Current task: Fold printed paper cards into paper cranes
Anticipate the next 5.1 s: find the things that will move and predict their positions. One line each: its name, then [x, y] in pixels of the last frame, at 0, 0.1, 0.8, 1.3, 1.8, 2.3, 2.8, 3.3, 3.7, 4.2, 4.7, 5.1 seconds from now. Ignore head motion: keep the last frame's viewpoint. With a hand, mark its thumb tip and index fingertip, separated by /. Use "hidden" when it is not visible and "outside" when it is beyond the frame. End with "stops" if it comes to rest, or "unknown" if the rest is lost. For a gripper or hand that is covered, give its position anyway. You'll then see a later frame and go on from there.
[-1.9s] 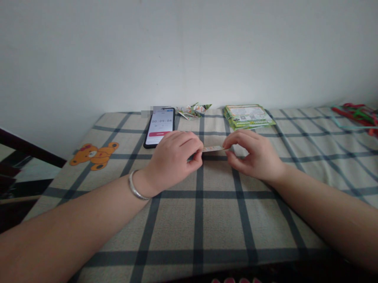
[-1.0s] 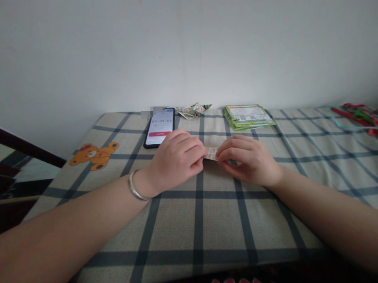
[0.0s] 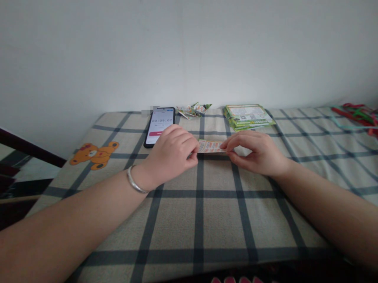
small printed paper card: [211, 146] [211, 146] [213, 146] [211, 151] [212, 148] [214, 153] [214, 155] [217, 158] [219, 160] [218, 159] [214, 161] [213, 156]
left hand: [191, 150]/[192, 154] [191, 150]/[192, 154] [194, 152]/[195, 153] [195, 155]/[196, 158] [190, 152]/[192, 154] [202, 159]/[202, 158] [200, 158]/[203, 162] [200, 160]/[204, 162] [200, 161]/[206, 161] [199, 161]/[206, 161] [196, 160]/[205, 161] [194, 158]/[206, 162]
right hand: [230, 155]/[229, 155] [230, 155]/[229, 155] [233, 156]/[232, 156] [228, 159]/[227, 160] [234, 155]/[236, 156] [230, 165]/[227, 165] [231, 170]/[227, 170] [237, 167]/[229, 172] [240, 171]/[233, 177] [233, 167]/[223, 168] [225, 166]/[218, 163] [224, 161]/[215, 157]

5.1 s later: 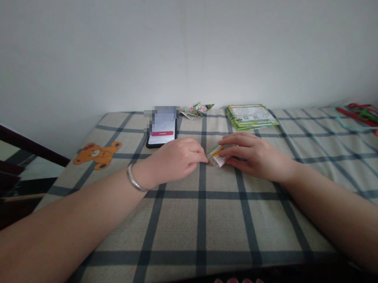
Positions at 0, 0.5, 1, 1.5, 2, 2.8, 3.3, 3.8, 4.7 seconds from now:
left hand: [198, 159]/[210, 162] [196, 155]/[203, 161] [199, 157]/[208, 158] [200, 159]/[208, 158] [199, 158]/[208, 158] [201, 157]/[205, 153] [205, 155]/[204, 154] [206, 147]/[208, 151] [205, 151]/[203, 152]
right hand: [229, 162]/[219, 157] [226, 158]/[214, 154] [226, 161]/[213, 158] [226, 162]/[213, 157] [222, 162]/[212, 155] [227, 158]/[218, 148] [226, 159]/[217, 150] [222, 163]/[213, 150] [222, 156]/[223, 143]

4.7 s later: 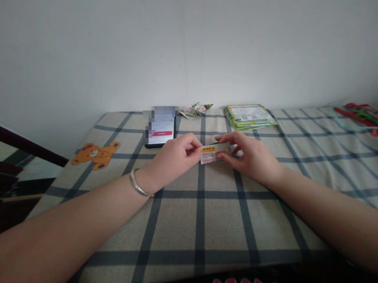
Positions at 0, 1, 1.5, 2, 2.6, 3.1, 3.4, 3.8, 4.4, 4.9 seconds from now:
small printed paper card: [213, 153] [215, 155] [215, 154] [215, 153] [212, 153] [212, 153] [211, 154] [213, 151] [217, 147] [216, 151]
left hand: [203, 151]/[201, 152] [205, 151]/[202, 152] [203, 150]/[201, 152] [203, 149]/[201, 149] [201, 146]/[204, 143] [201, 145]/[204, 143] [200, 147]/[206, 144] [205, 149]/[204, 144] [205, 149]/[204, 149] [205, 153]/[202, 154]
right hand: [220, 156]/[220, 143] [220, 150]/[227, 151] [218, 150]/[226, 144] [220, 149]/[223, 145] [217, 153]/[218, 145] [217, 151]/[222, 148] [217, 152]/[219, 150] [220, 149]/[222, 152] [225, 144]/[227, 147] [224, 148]/[225, 150]

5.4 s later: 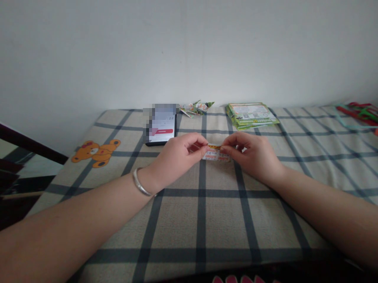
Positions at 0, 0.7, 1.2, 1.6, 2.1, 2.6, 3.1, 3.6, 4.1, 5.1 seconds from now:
left hand: [209, 148]/[208, 149] [210, 152]/[209, 149] [207, 146]/[205, 145] [206, 145]/[206, 142] [205, 145]/[206, 144] [200, 149]/[204, 150] [203, 153]/[204, 154] [203, 154]/[202, 154] [203, 157]/[206, 158] [195, 171]/[202, 166]
right hand: [222, 148]/[223, 151] [221, 149]/[220, 149] [221, 153]/[220, 142] [222, 147]/[223, 140] [221, 146]/[223, 143] [220, 150]/[219, 148] [221, 148]/[218, 148] [221, 149]/[219, 150] [221, 149]/[219, 150] [218, 168]/[210, 166]

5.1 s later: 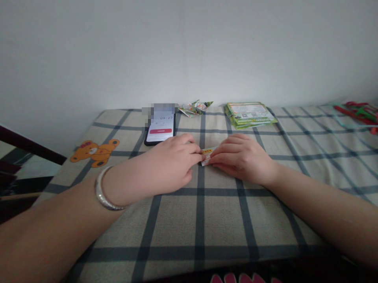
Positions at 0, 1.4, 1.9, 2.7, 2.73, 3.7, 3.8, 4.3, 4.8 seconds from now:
left hand: [193, 169]/[201, 164] [187, 170]/[200, 172] [191, 173]/[199, 171] [189, 171]/[196, 173] [190, 171]/[196, 173] [189, 169]/[202, 170] [188, 168]/[203, 171] [187, 168]/[202, 169] [193, 164]/[204, 167]
right hand: [216, 166]/[208, 164] [214, 170]/[203, 168] [214, 169]/[205, 167] [216, 168]/[209, 169] [217, 168]/[208, 169] [233, 165]/[221, 168] [234, 165]/[224, 168] [237, 164]/[230, 166] [233, 162]/[232, 161]

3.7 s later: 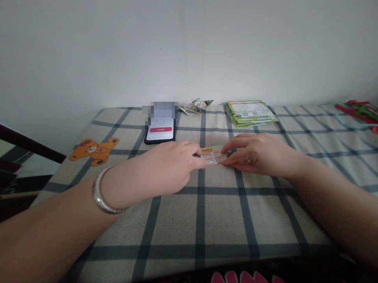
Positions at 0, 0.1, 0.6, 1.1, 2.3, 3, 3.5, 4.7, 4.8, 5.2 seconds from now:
small printed paper card: [213, 156] [212, 155] [214, 154] [216, 154] [213, 151] [215, 149] stops
left hand: [189, 168]/[203, 168] [188, 166]/[203, 170] [187, 166]/[203, 167] [194, 162]/[205, 165] [202, 153]/[208, 134] [199, 149]/[211, 134] [201, 147]/[211, 146] [207, 157]/[207, 155] [207, 157]/[208, 157] [207, 162]/[213, 163]
right hand: [234, 163]/[222, 167] [235, 164]/[225, 167] [238, 163]/[231, 165] [234, 160]/[233, 160] [221, 156]/[215, 137] [228, 146]/[224, 143] [233, 141]/[231, 144] [224, 161]/[217, 161] [226, 159]/[219, 161] [231, 153]/[224, 156]

